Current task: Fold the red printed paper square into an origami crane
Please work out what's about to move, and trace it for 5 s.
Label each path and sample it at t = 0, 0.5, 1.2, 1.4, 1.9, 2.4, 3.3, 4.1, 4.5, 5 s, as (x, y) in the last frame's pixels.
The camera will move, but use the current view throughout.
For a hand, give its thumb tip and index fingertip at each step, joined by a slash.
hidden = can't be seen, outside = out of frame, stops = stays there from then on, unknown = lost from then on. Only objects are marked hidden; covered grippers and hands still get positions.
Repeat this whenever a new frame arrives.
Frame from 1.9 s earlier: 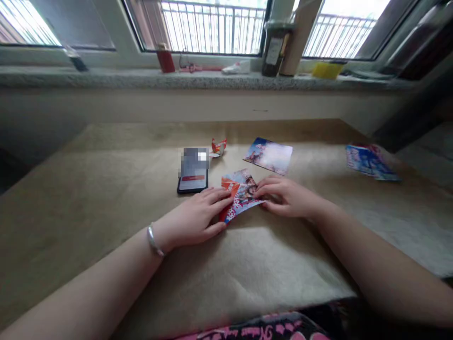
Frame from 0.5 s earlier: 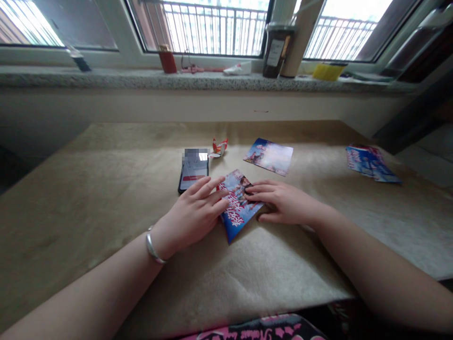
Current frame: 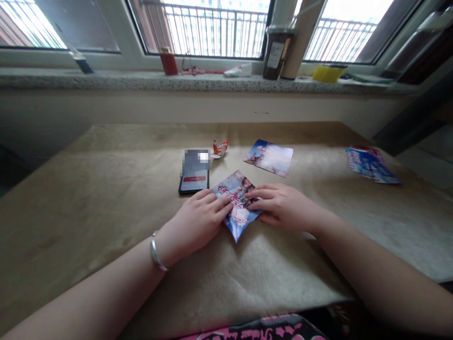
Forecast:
red and blue printed paper square: (237, 203) (238, 193) (238, 191) (239, 191) (239, 192) (237, 193) (235, 191) (235, 200) (233, 198) (231, 193)
left hand: (226, 217)/(235, 208) (224, 208)/(232, 195) (221, 203)/(232, 193) (222, 206)/(234, 192) (229, 215)/(237, 205) (222, 212)/(218, 215) (216, 208)/(224, 180) (227, 226)/(235, 216) (230, 233)/(224, 228) (232, 216)/(229, 223)
right hand: (258, 216)/(249, 212) (263, 206)/(261, 209) (260, 195)/(257, 190) (260, 195)/(254, 185) (261, 197)/(251, 193) (262, 198)/(252, 193) (263, 196)/(255, 188) (260, 214)/(255, 216) stops

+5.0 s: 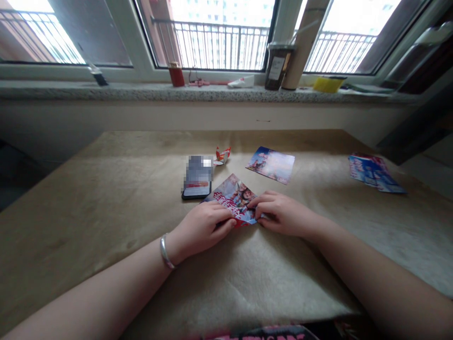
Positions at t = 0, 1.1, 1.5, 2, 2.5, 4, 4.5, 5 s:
left hand: (235, 222)/(232, 229) (225, 211)/(221, 214) (224, 212)/(221, 212) (224, 211)/(223, 207) (226, 214)/(219, 218) (232, 225)/(239, 214) (235, 229)/(240, 212) (235, 235)/(246, 216)
right hand: (262, 220)/(257, 224) (256, 213)/(246, 214) (255, 212)/(244, 213) (255, 211)/(243, 212) (254, 211)/(244, 211) (256, 211)/(250, 213) stops

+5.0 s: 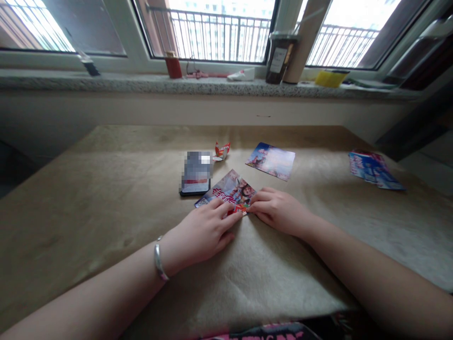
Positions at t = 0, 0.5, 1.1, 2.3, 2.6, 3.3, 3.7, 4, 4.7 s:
right hand: (254, 211)/(249, 214) (252, 215)/(245, 217) (252, 217)/(246, 217) (265, 209)/(262, 213) (271, 206)/(267, 212) (280, 203)/(275, 211) (273, 202)/(270, 204) (256, 216)/(247, 219) (252, 216)/(244, 218)

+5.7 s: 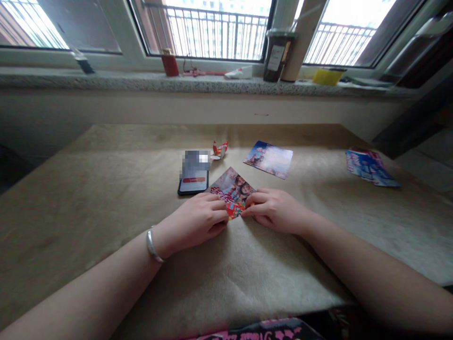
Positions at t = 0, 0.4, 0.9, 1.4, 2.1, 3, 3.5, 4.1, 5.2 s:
red and blue printed paper square: (231, 193) (231, 194) (231, 195) (232, 196) (233, 194) (251, 211) (251, 214) (242, 189) (243, 191)
left hand: (225, 222)/(225, 227) (223, 224)/(224, 227) (221, 225)/(222, 230) (219, 228)/(218, 232) (224, 220)/(232, 210) (226, 221)/(244, 223) (227, 218)/(239, 220) (225, 215)/(238, 208) (226, 216)/(238, 208)
right hand: (253, 213)/(243, 218) (254, 213)/(243, 218) (255, 212)/(245, 218) (257, 213)/(245, 218) (261, 208)/(254, 211) (260, 198)/(249, 187) (261, 200)/(258, 201) (261, 192)/(253, 185) (266, 207)/(255, 208)

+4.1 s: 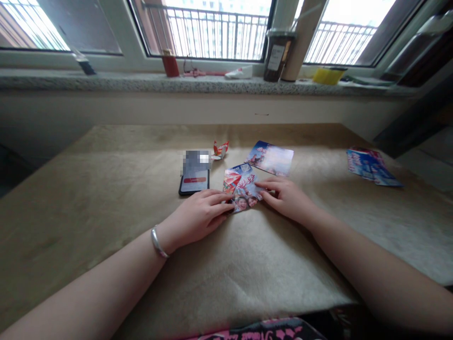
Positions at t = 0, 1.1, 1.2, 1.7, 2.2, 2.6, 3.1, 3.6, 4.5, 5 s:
red and blue printed paper square: (242, 189) (243, 191) (243, 191) (249, 192) (254, 192) (252, 190) stops
left hand: (226, 215)/(238, 208) (227, 216)/(238, 208) (227, 217)/(239, 208) (227, 221)/(239, 208) (229, 224)/(240, 204) (232, 235)/(240, 204) (232, 234)/(241, 205) (233, 232)/(241, 203) (234, 227)/(239, 203) (235, 228)/(240, 204)
right hand: (262, 192)/(254, 185) (266, 206)/(255, 208) (264, 207)/(253, 210) (265, 209)/(259, 211) (265, 202)/(266, 206) (261, 194)/(271, 199) (259, 192)/(268, 196) (260, 190)/(266, 195) (260, 190)/(266, 189) (254, 198)/(254, 198)

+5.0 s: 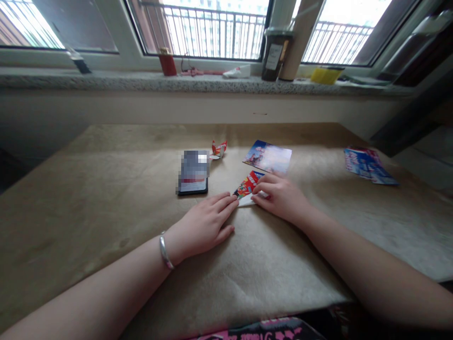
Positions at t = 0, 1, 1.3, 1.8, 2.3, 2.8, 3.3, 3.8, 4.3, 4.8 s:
left hand: (235, 228)/(240, 204) (233, 224)/(238, 206) (232, 225)/(238, 206) (228, 225)/(237, 207) (226, 223)/(234, 209) (224, 217)/(231, 212) (225, 218)/(228, 215) (218, 216)/(215, 221) (225, 217)/(231, 214) (227, 222)/(235, 215)
right hand: (253, 198)/(254, 197) (248, 206)/(240, 203) (248, 206)/(241, 207) (246, 207)/(242, 205) (246, 207)/(242, 206) (245, 207)/(240, 205) (246, 207)/(242, 206) (246, 207)/(240, 205) (246, 209)/(239, 207) (248, 208)/(244, 210)

